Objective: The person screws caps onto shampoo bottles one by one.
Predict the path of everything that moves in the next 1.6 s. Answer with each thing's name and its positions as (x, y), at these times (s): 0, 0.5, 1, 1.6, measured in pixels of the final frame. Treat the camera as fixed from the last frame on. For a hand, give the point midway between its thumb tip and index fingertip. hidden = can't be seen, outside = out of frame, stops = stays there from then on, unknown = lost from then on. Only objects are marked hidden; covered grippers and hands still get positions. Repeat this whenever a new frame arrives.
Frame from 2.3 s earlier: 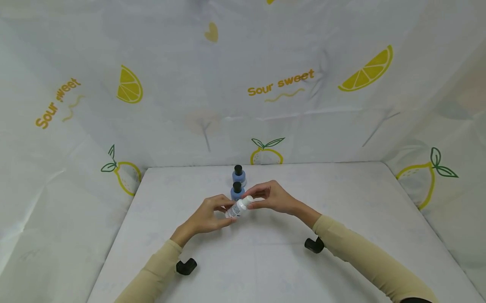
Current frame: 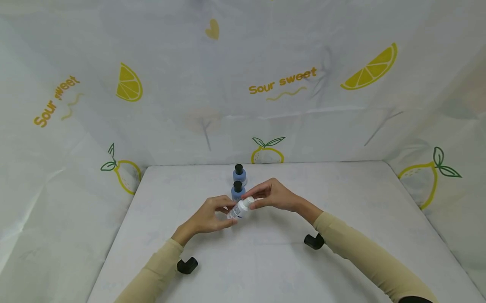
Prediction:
right hand: (253, 204) (252, 203) (251, 202) (258, 191)

